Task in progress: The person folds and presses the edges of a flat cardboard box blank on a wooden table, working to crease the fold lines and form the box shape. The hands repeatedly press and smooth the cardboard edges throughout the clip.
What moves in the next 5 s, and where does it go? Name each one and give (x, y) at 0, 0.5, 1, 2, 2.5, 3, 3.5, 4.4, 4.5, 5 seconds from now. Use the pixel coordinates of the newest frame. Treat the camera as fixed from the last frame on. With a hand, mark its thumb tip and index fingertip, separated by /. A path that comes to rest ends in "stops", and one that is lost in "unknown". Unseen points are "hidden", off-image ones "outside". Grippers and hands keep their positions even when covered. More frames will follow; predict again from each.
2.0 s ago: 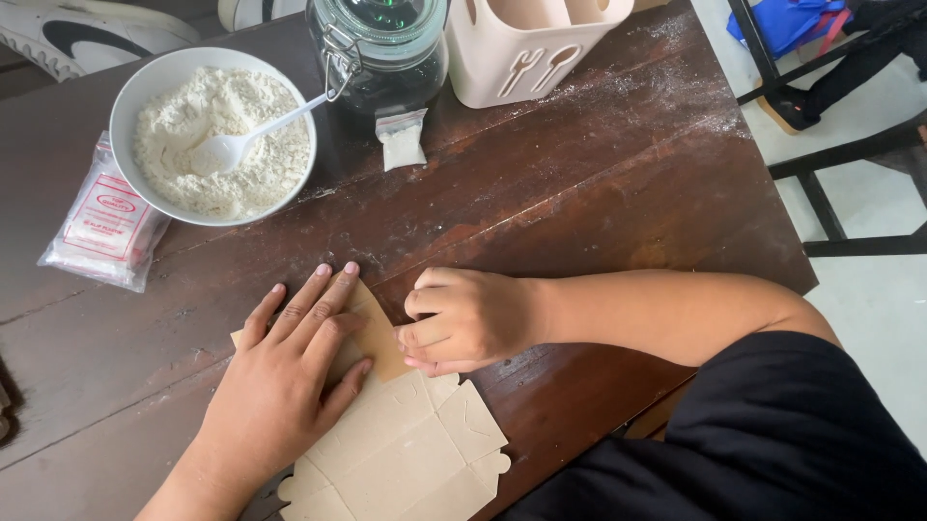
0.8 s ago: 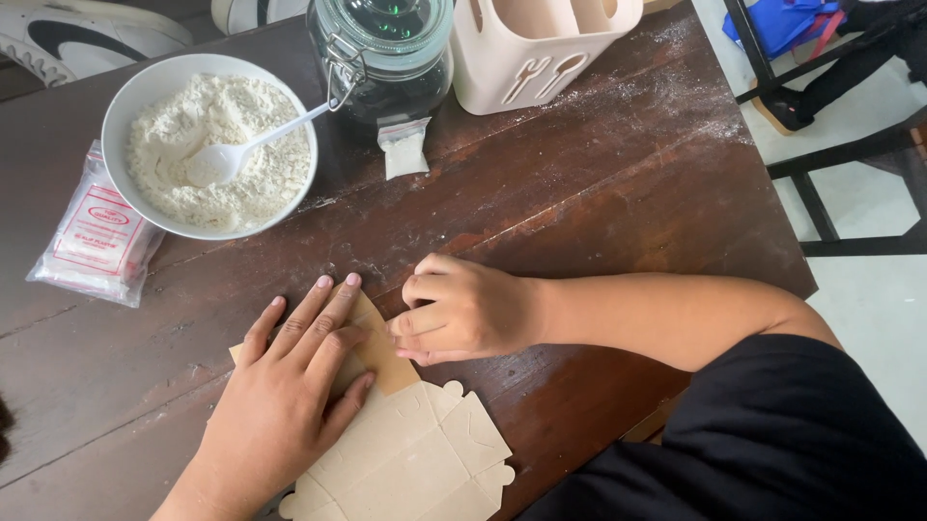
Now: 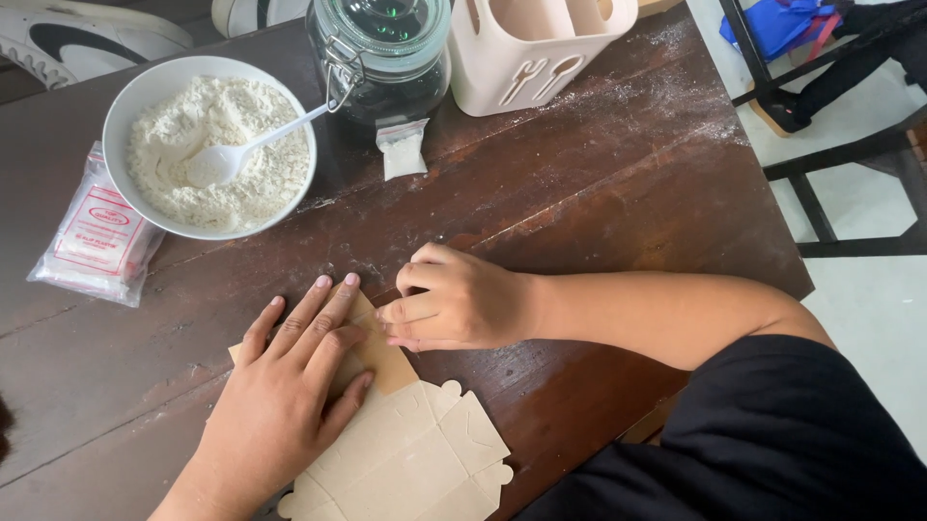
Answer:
left hand: (368, 373)/(353, 341) (367, 376)/(348, 347) (368, 372)/(351, 342) (368, 370)/(353, 338) (367, 372)/(352, 340) (370, 371)/(354, 343) (370, 370)/(352, 345) (367, 368)/(336, 361) (367, 367)/(339, 355) (371, 373)/(349, 348)
right hand: (385, 336)/(394, 334) (398, 361)/(421, 354) (383, 331)/(398, 328) (383, 333)/(394, 329) (403, 357)/(425, 353) (393, 343)/(414, 339) (396, 351)/(422, 348) (399, 375)/(425, 367) (398, 365)/(427, 357) (409, 384)/(431, 375)

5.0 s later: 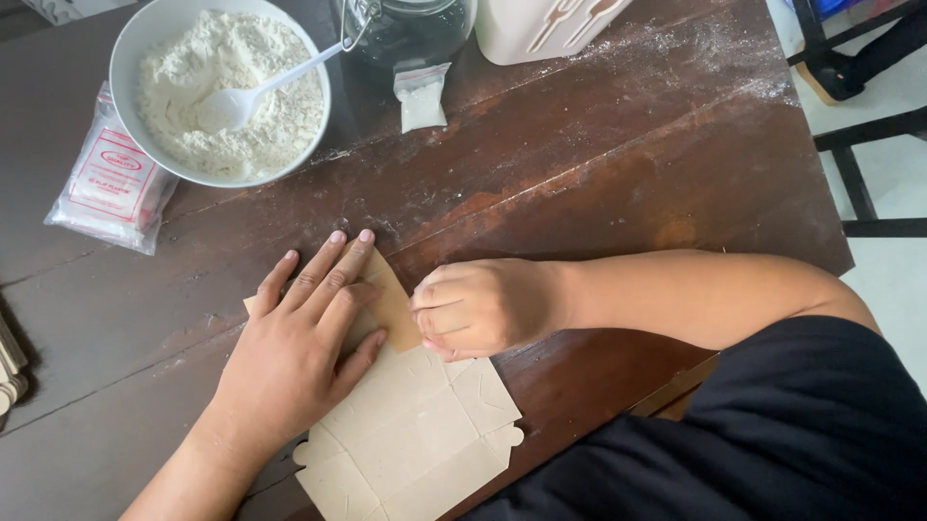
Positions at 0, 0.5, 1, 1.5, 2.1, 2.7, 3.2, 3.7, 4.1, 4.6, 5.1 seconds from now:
left hand: (381, 331)/(359, 305) (380, 331)/(356, 309) (380, 334)/(362, 311) (377, 327)/(347, 311) (379, 330)/(351, 313) (375, 328)/(352, 306) (376, 328)/(343, 321) (377, 333)/(357, 306) (377, 331)/(350, 312) (377, 332)/(365, 299) (379, 335)/(356, 316)
right hand: (418, 343)/(441, 336) (416, 330)/(445, 326) (411, 324)/(423, 320) (405, 319)/(419, 310) (421, 348)/(428, 340) (404, 312)/(410, 303) (411, 333)/(431, 326) (408, 318)/(413, 309) (418, 342)/(443, 337) (400, 315)/(416, 309) (418, 338)/(446, 334)

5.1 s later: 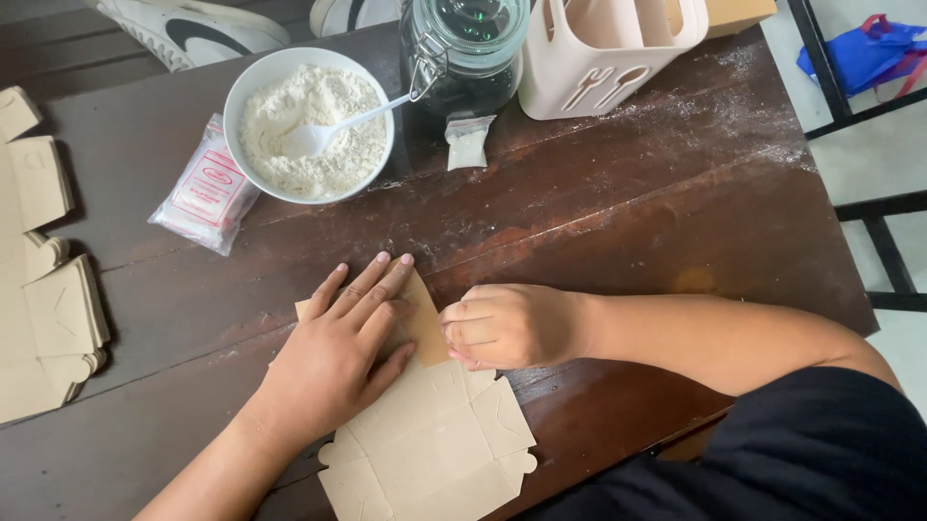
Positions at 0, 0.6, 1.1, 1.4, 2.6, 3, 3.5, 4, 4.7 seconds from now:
flat cardboard box blank: (411, 394) (412, 391) (411, 392) (411, 393) (410, 394) (405, 394) (402, 388) (404, 397) (393, 392)
right hand: (446, 351)/(471, 350) (440, 335)/(452, 331) (443, 348)/(461, 344) (434, 328)/(445, 325) (439, 322)/(444, 318) (446, 333)/(450, 335) (430, 312)/(432, 308) (445, 343)/(455, 347) (432, 315)/(434, 314)

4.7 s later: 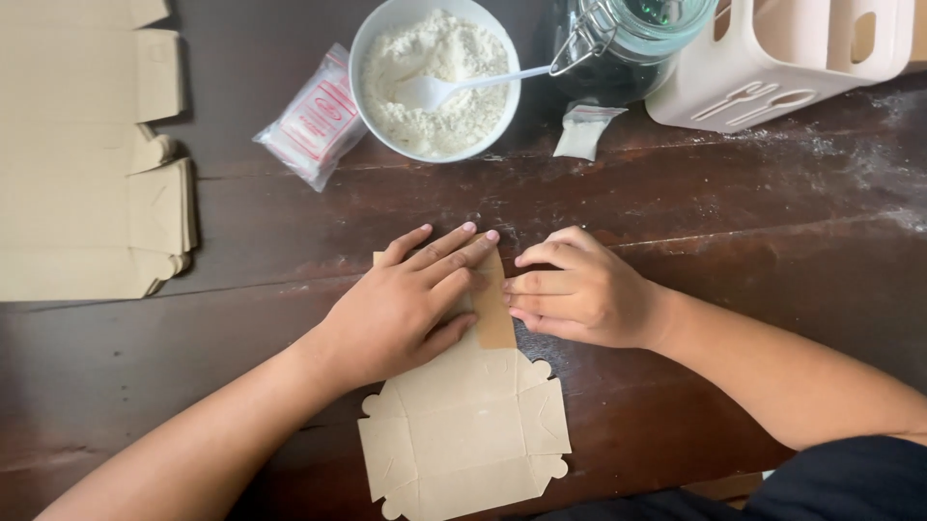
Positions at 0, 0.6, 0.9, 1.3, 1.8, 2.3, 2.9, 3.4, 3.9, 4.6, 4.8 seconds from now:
flat cardboard box blank: (455, 369) (452, 377) (448, 374) (451, 384) (450, 378) (449, 388) (451, 385) (451, 389) (452, 382) stops
right hand: (510, 304)/(512, 303) (514, 355)/(517, 346) (507, 327)/(515, 322) (515, 355)/(518, 351) (506, 321)/(512, 324) (507, 347)/(512, 348) (501, 313)/(510, 317) (508, 346)/(513, 348) (502, 306)/(509, 312) (513, 338)/(517, 338) (510, 315)/(516, 314)

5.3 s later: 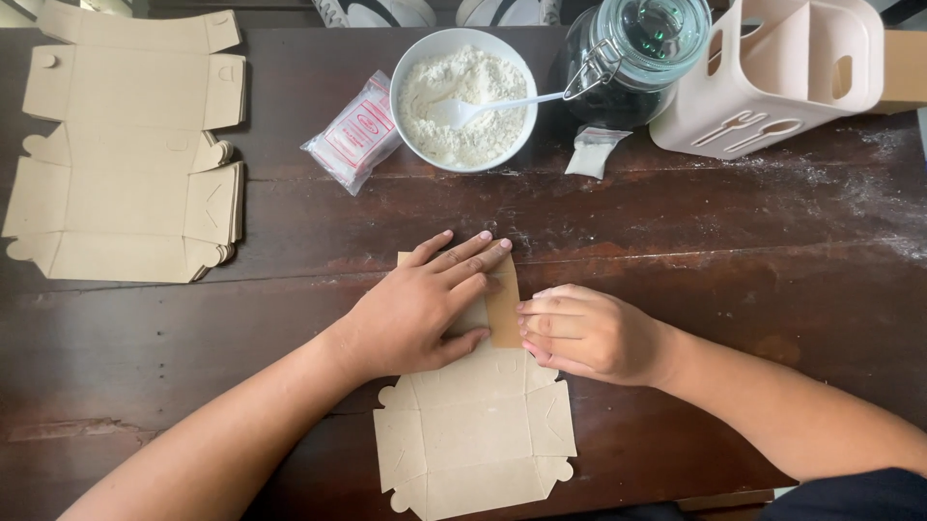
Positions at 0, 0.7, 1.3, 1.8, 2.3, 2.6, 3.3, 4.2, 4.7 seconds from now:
flat cardboard box blank: (466, 372) (467, 376) (469, 369) (468, 372) (460, 375) (456, 387) (458, 377) (460, 386) (508, 381)
left hand: (478, 334)/(492, 291) (479, 338)/(494, 294) (482, 329)/(496, 288) (476, 324)/(477, 306) (452, 316)/(482, 297) (449, 331)/(451, 282) (413, 378)/(358, 312) (406, 325)/(422, 303) (447, 377)/(446, 304)
right hand: (526, 345)/(527, 341) (519, 324)/(528, 325) (520, 318)/(523, 313) (519, 354)/(527, 350) (511, 314)/(519, 316) (510, 322)/(514, 322) (505, 315)/(496, 319) (508, 319)/(502, 321) (510, 341)/(503, 310)

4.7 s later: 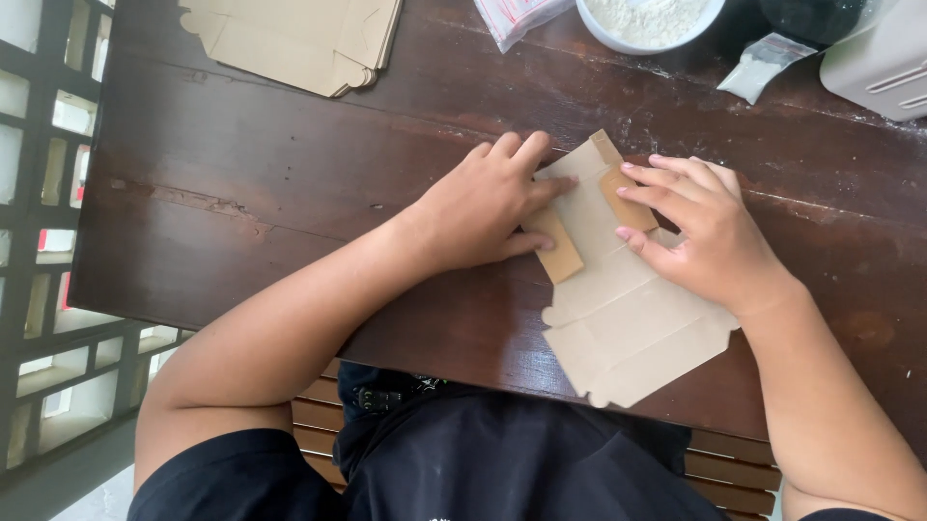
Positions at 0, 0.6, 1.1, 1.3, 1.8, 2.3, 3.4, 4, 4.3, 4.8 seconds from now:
flat cardboard box blank: (608, 266) (631, 238) (622, 218) (630, 212) (574, 208) (585, 199) stops
left hand: (549, 249)/(572, 177) (558, 298)/(568, 265) (569, 273)/(603, 199) (583, 284)/(595, 201) (577, 322)/(603, 242) (580, 323)/(626, 250) (576, 347)/(599, 251) (571, 352)/(591, 254) (560, 356)/(589, 258) (560, 348)/(591, 255)
right hand: (620, 231)/(624, 198) (613, 205)/(576, 208) (678, 211)/(670, 202) (623, 291)/(614, 277) (583, 319)/(576, 291) (617, 308)/(619, 305) (606, 306)/(614, 299) (612, 298)/(619, 293) (611, 292)/(617, 285) (605, 307)/(614, 302)

